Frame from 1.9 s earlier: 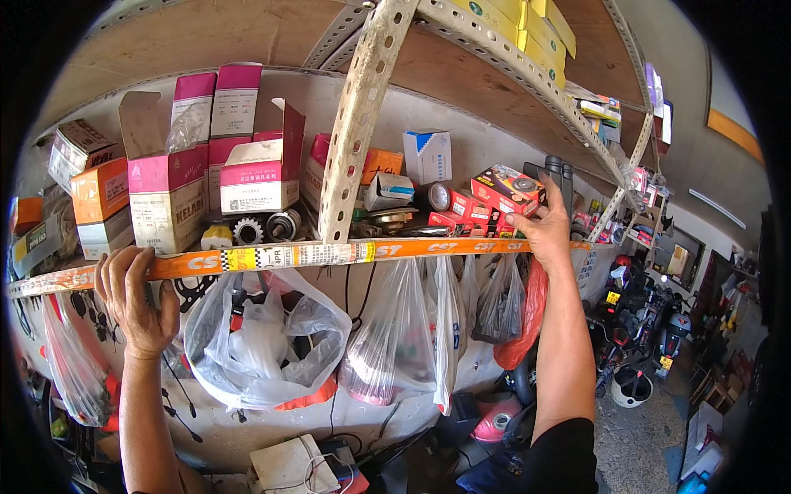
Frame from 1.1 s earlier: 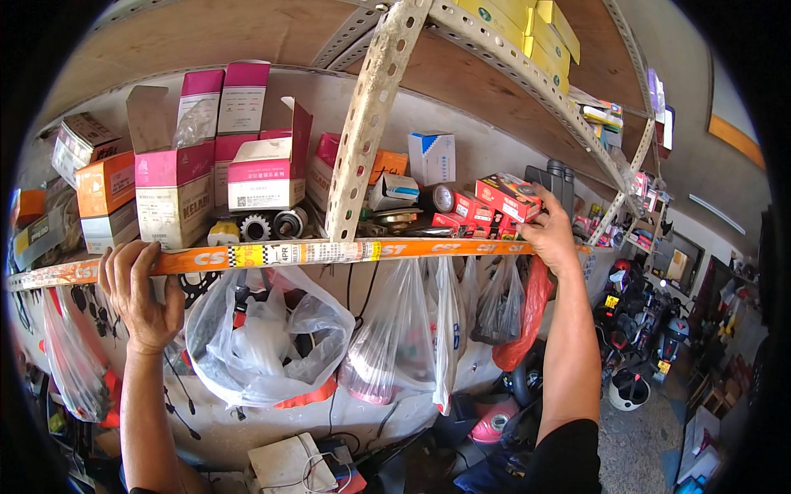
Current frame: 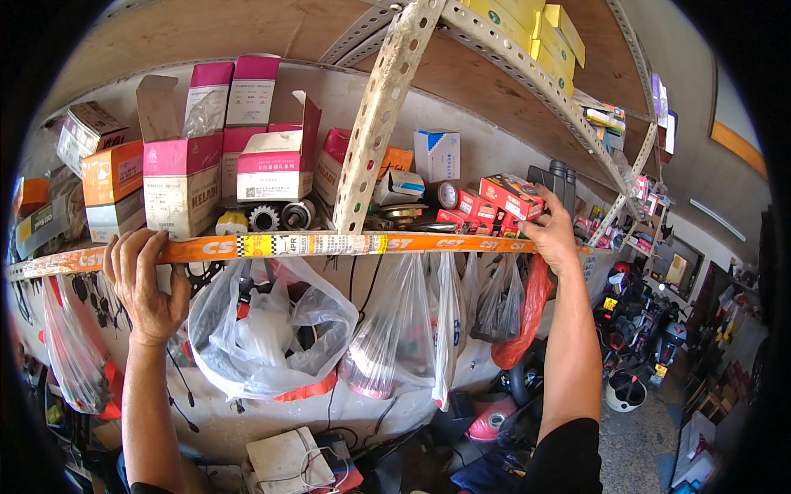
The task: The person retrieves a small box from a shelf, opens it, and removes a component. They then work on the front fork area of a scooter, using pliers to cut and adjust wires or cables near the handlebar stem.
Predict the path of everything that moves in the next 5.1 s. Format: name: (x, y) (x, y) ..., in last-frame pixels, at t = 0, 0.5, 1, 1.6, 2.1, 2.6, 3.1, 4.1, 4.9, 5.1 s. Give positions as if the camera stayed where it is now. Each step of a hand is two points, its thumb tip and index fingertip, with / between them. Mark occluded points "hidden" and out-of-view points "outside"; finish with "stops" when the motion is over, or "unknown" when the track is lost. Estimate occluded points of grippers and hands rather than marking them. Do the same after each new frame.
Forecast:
small red cardboard box: (512, 196) (522, 202) (514, 239) (524, 320) (527, 338) (241, 492) hidden hidden hidden hidden
left hand: (172, 267)/(159, 231) (174, 268)/(160, 231) (174, 271)/(165, 230) (180, 273)/(173, 232) (183, 276)/(174, 222) outside/(155, 477) unknown
right hand: (519, 225)/(532, 187) (532, 231)/(548, 194) (549, 283)/(550, 220) (568, 377)/(569, 284) (571, 392)/(571, 301) outside/(257, 457) outside unknown

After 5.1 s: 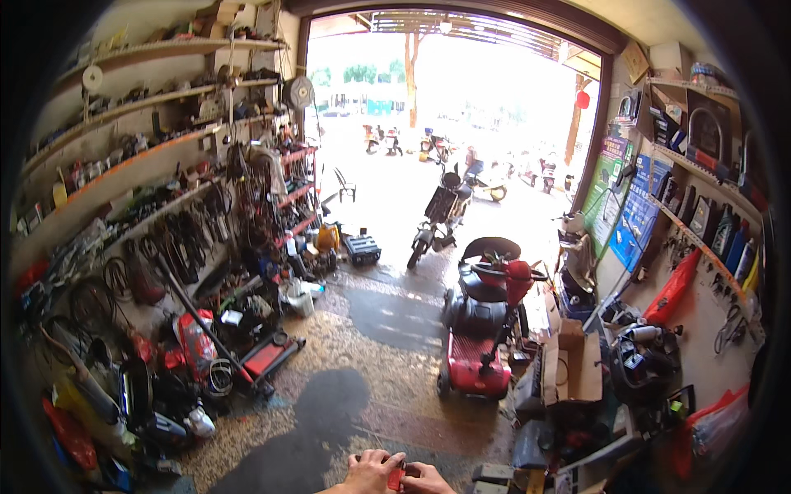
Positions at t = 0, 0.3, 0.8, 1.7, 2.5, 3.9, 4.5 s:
small red cardboard box: (395, 477) (403, 417) (420, 357) (400, 252) (410, 225) (411, 200) (408, 192)
left hand: (404, 491)/(402, 457) (413, 423)/(409, 398) (423, 362)/(422, 340) (405, 257)/(397, 247) (410, 226)/(410, 219) (412, 202)/(410, 197) (410, 194)/(406, 188)
right hand: (402, 480)/(397, 473) (402, 419)/(400, 418) (429, 357)/(426, 359) (403, 254)/(402, 253) (411, 226)/(414, 229) (416, 201)/(416, 202) (417, 191)/(417, 192)

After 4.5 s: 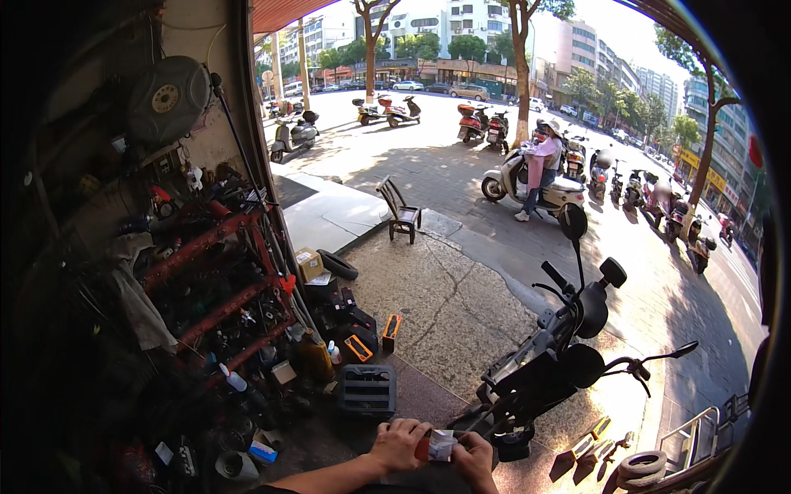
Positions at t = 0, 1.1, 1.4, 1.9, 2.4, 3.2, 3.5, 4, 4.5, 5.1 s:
small red cardboard box: (424, 447) (442, 443) (447, 444) (425, 448) (418, 434) (435, 449) (438, 451) (446, 447) (453, 441) (450, 441)
clear plastic bag: (442, 445) (471, 437) (467, 438) (454, 443) (495, 410) (473, 432) stops
round black horn with bracket: hidden (463, 439) (461, 439) (448, 444) (487, 409) (468, 432) (468, 432) (468, 433) stops
left hand: (425, 459)/(428, 425) (449, 457)/(443, 420) (449, 454)/(447, 422) (429, 462)/(424, 428) (423, 444)/(416, 408) (445, 451)/(439, 427) (453, 453)/(441, 425) (450, 452)/(449, 424) (453, 448)/(453, 416) (448, 450)/(450, 415)
right hand: (456, 445)/(455, 443) (487, 434)/(488, 434) (468, 442)/(471, 434) (463, 445)/(468, 439) (517, 413)/(507, 416) (487, 431)/(482, 432) (485, 431)/(478, 431) (481, 436)/(468, 434) (473, 437)/(461, 435) (476, 438)/(463, 438)

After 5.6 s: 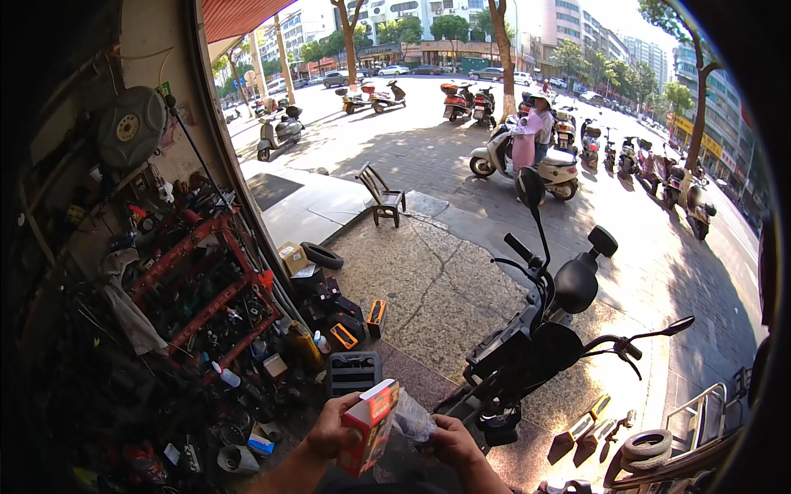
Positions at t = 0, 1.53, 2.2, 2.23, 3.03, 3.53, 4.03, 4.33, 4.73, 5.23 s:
small red cardboard box: (368, 427) (318, 408) (339, 447) (338, 450) (352, 430) (370, 451) (366, 424) (370, 429) (383, 427) (381, 398)
clear plastic bag: (413, 420) (357, 392) (318, 387) (316, 387) (288, 381) (296, 389) (328, 383) (335, 386) (351, 387) (347, 363)
round black horn with bracket: (417, 425) (462, 422) (462, 428) (461, 427) (376, 433) (327, 431) (337, 404) (346, 417) (368, 404) (396, 377)
left hand: (357, 435)/(378, 404) (298, 411)/(316, 373) (318, 436)/(306, 432) (316, 439)/(305, 436) (293, 416)/(292, 394) (280, 436)/(305, 399) (310, 414)/(310, 378) (326, 410)/(325, 377) (346, 404)/(349, 374) (349, 385)/(339, 367)
right hand: (428, 427)/(417, 425) (487, 399)/(475, 397) (482, 402)/(468, 399) (480, 402)/(466, 398) (383, 400)/(376, 404) (316, 406)/(313, 401) (329, 400)/(327, 396) (333, 410)/(332, 404) (351, 399)/(350, 398) (388, 356)/(387, 357)

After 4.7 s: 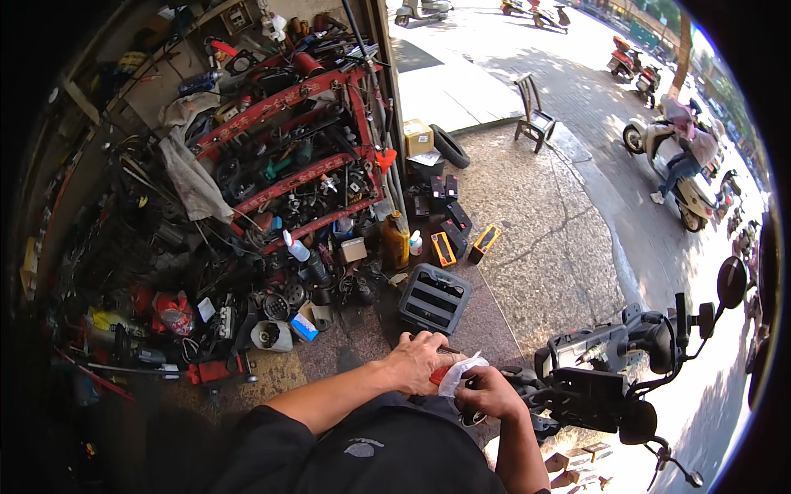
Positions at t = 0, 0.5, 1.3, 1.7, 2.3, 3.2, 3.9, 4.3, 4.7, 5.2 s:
small red cardboard box: (441, 374) (452, 337) (446, 313) (443, 301) stops
clear plastic bag: (460, 373) (459, 324) (489, 279) stops
round black horn with bracket: (470, 405) (512, 385) (390, 274) (309, 264) (264, 261) (364, 277) (443, 471) (485, 451) (511, 439) (488, 432)
black-handled cutting pliers: hidden hidden hidden hidden hidden (386, 264) (451, 487) outside (511, 491) (540, 438)
left hand: (444, 390)/(463, 355) (450, 352)/(446, 322) (392, 276)/(396, 271) (311, 262)/(313, 251) (268, 258)/(267, 252) (373, 246)/(386, 267) (465, 478)/(467, 475) (507, 455)/(504, 450) (529, 438)/(527, 430) (504, 425)/(500, 419)
right hand: (455, 393)/(452, 385) (517, 358)/(514, 353) (409, 238)/(409, 237) (317, 86)/(324, 77) (305, 64)/(303, 59) (388, 286)/(391, 276) (439, 491)/(447, 485) outside (503, 492)/(506, 488) (541, 435)/(532, 439)

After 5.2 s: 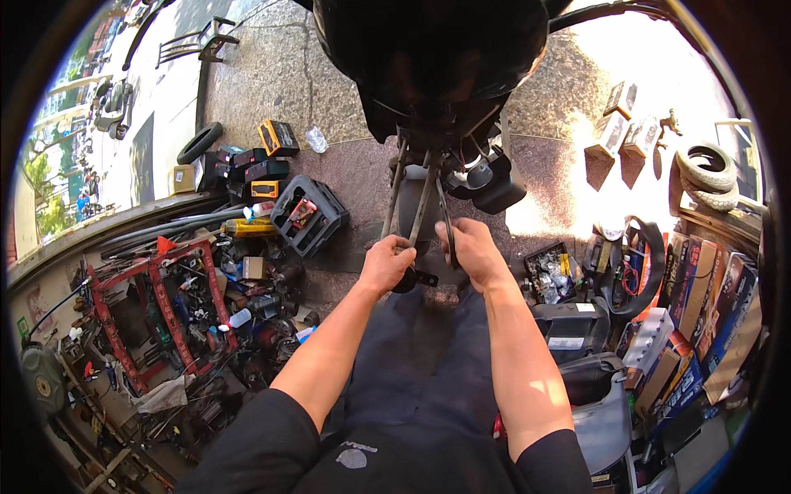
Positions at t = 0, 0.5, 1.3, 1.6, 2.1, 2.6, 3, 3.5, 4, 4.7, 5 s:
round black horn with bracket: (405, 278) (373, 312) (392, 288) (443, 232) (455, 199) (445, 204) (444, 202) (441, 201) (443, 200) (444, 205) (449, 204)
black-handled cutting pliers: (446, 225) (434, 198) (463, 219) (493, 200) (490, 183) (461, 166) (452, 156) (450, 170) (454, 170) (485, 193) (490, 192)
left hand: (411, 252)/(407, 246) (380, 287)/(380, 283) (398, 259)/(400, 257) (453, 196)/(448, 195) (455, 159)/(461, 165) (446, 165)/(450, 166) (440, 165)/(449, 165) (441, 171)/(448, 165) (445, 170)/(449, 162) (449, 176)/(455, 170) (455, 177)/(459, 172)
right hand: (436, 225)/(439, 239) (431, 174)/(426, 193) (452, 205)/(457, 225) (486, 198)/(502, 209) (493, 189)/(505, 194) (475, 177)/(489, 178) (472, 174)/(473, 172) (464, 172)/(464, 168) (468, 171)/(467, 168) (470, 196)/(481, 207) (472, 194)/(484, 199)

